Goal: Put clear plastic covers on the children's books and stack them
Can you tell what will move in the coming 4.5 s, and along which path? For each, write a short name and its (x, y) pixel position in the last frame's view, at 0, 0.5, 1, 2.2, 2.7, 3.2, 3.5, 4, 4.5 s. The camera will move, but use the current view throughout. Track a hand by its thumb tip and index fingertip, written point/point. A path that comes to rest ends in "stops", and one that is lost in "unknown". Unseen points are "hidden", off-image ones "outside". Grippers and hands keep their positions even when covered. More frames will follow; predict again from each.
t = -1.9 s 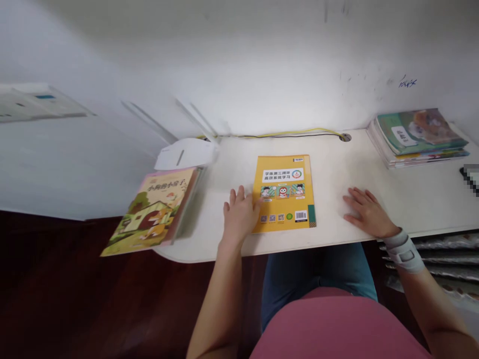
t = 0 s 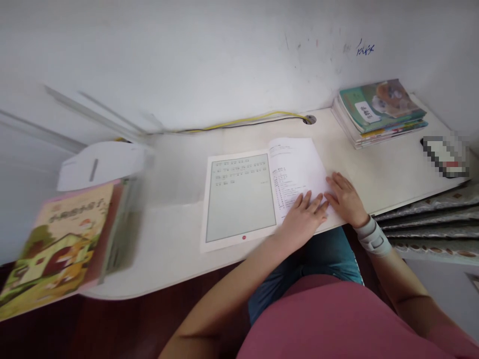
yellow Chinese workbook: (269, 187) (269, 188) (271, 188) (274, 187) (277, 184) (278, 184) (278, 185) (285, 183) (286, 182)
clear plastic book cover: (269, 188) (269, 188) (271, 189) (276, 184) (279, 182) (279, 182) (280, 183) (283, 185) (291, 181)
left hand: (323, 216)/(327, 204) (320, 180)/(309, 157) (320, 194)/(312, 166) (327, 200)/(319, 163) (323, 197)/(311, 165) (325, 196)/(314, 166) (326, 195)/(317, 166) (278, 184)/(264, 162) (232, 182)/(207, 164)
right hand: (327, 193)/(325, 177) (327, 193)/(323, 181) (330, 192)/(327, 177) (334, 191)/(327, 162) (334, 185)/(329, 159) (333, 185)/(328, 163) (333, 186)/(327, 165) (334, 181)/(329, 163) (327, 193)/(320, 176)

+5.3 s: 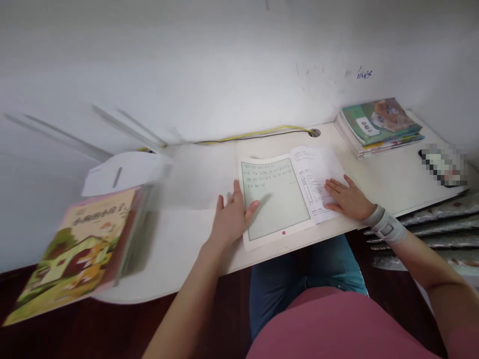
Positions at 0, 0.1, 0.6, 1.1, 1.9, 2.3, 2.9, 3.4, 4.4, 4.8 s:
yellow Chinese workbook: (299, 189) (301, 191) (302, 192) (302, 191) (301, 186) (301, 185) (336, 178) (334, 179) (327, 180) (318, 183)
clear plastic book cover: (299, 189) (299, 189) (299, 189) (299, 189) (299, 189) (299, 189) (308, 186) (307, 186) (318, 184) (313, 187)
left hand: (257, 201)/(236, 183) (261, 204)/(236, 183) (261, 205)/(239, 186) (258, 204)/(239, 186) (256, 189)/(237, 182) (251, 193)/(251, 191) (324, 175)/(319, 159) (315, 200)/(308, 185) (282, 200)/(274, 184) (280, 198)/(270, 183)
right hand: (326, 205)/(323, 188) (328, 205)/(326, 188) (329, 207)/(328, 190) (323, 213)/(327, 193) (300, 209)/(301, 187) (294, 205)/(302, 185) (362, 159)/(344, 159) (355, 177)/(354, 167) (297, 196)/(294, 180) (282, 200)/(280, 184)

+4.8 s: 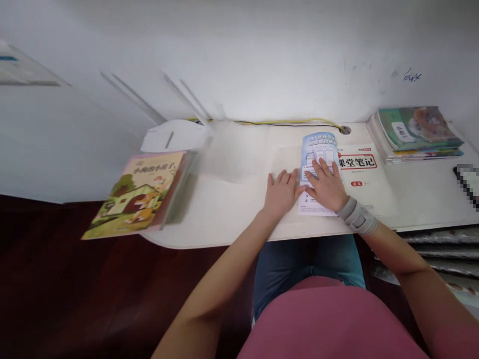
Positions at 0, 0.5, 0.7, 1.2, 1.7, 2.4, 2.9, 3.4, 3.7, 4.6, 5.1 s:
yellow Chinese workbook: (342, 178) (339, 180) (341, 179) (343, 182) (344, 183) (339, 181) (338, 180) (336, 182) stops
left hand: (303, 185)/(296, 170) (301, 188)/(296, 172) (301, 188)/(295, 171) (300, 186)/(294, 169) (299, 186)/(295, 170) (307, 191)/(303, 175) (349, 212)/(343, 186) (345, 211)/(343, 197) (344, 212)/(341, 196) (334, 208)/(336, 193) (340, 203)/(337, 186)
right hand: (305, 187)/(305, 173) (310, 156)/(315, 136) (312, 159)/(316, 138) (314, 162)/(317, 146) (314, 164)/(317, 150) (323, 152)/(323, 140) (322, 167)/(321, 150) (320, 172)/(316, 156) (318, 174)/(314, 159) (323, 165)/(318, 155) (327, 166)/(323, 156)

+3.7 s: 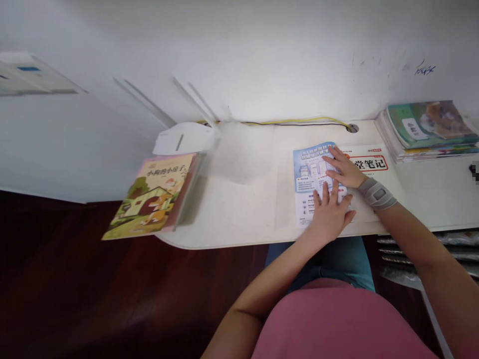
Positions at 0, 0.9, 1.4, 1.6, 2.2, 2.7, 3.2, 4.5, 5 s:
left hand: (353, 212)/(350, 196) (343, 208)/(344, 193) (349, 203)/(345, 186) (349, 204)/(344, 186) (353, 210)/(349, 193) (340, 204)/(336, 185) (266, 191)/(262, 175) (310, 151)/(304, 151) (309, 146)/(308, 147)
right hand: (326, 173)/(321, 158) (330, 165)/(325, 154) (334, 166)/(330, 155) (333, 169)/(329, 156) (330, 175)/(326, 161) (327, 175)/(326, 161) (318, 238)/(321, 203) (374, 172)/(379, 168) (377, 164)/(378, 167)

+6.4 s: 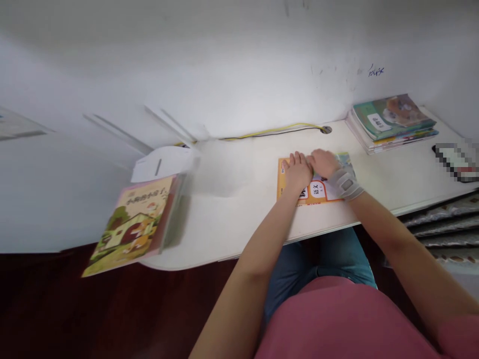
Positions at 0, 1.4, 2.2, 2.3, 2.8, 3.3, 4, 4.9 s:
left hand: (307, 164)/(302, 155) (287, 160)/(285, 156) (280, 154)/(276, 162) (281, 153)/(278, 161) (288, 158)/(287, 152) (314, 157)/(313, 160) (309, 154)/(311, 155) (288, 157)/(283, 168)
right hand: (315, 155)/(315, 155) (329, 159)/(326, 155) (339, 150)/(340, 151) (344, 149)/(347, 152) (340, 157)/(345, 164) (338, 156)/(345, 158) (323, 166)/(325, 157) (334, 164)/(335, 155)

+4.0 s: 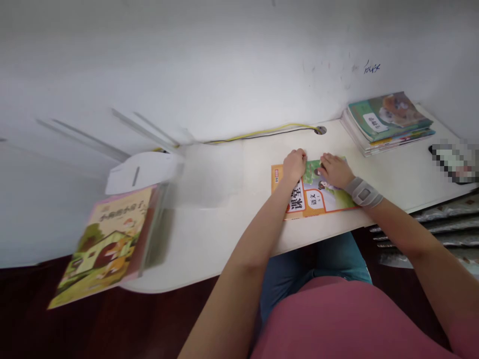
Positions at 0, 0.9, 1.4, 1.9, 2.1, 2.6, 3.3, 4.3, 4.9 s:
yellow Chinese workbook: (314, 187) (316, 187) (314, 186) (315, 178) (352, 144) (383, 114) stops
clear plastic book cover: (314, 187) (316, 187) (314, 186) (315, 178) (352, 144) (383, 114) stops
clear plastic book cover: (210, 177) (210, 177) (210, 177) (210, 177) (210, 177) (210, 177) (210, 177) (224, 177) (271, 197)
left hand: (303, 156)/(305, 158) (281, 162)/(275, 174) (274, 188)/(274, 186) (277, 189)/(277, 179) (314, 163)/(316, 151) (366, 127)/(363, 114) (351, 145)/(349, 136) (200, 191)/(209, 193) (250, 210)/(251, 195)
right hand: (319, 169)/(320, 159) (330, 167)/(330, 157) (330, 167)/(331, 157) (351, 149)/(343, 146) (401, 133)/(389, 136) (379, 151)/(374, 151) (367, 163)/(361, 162) (312, 185)/(309, 185) (345, 191)/(336, 178)

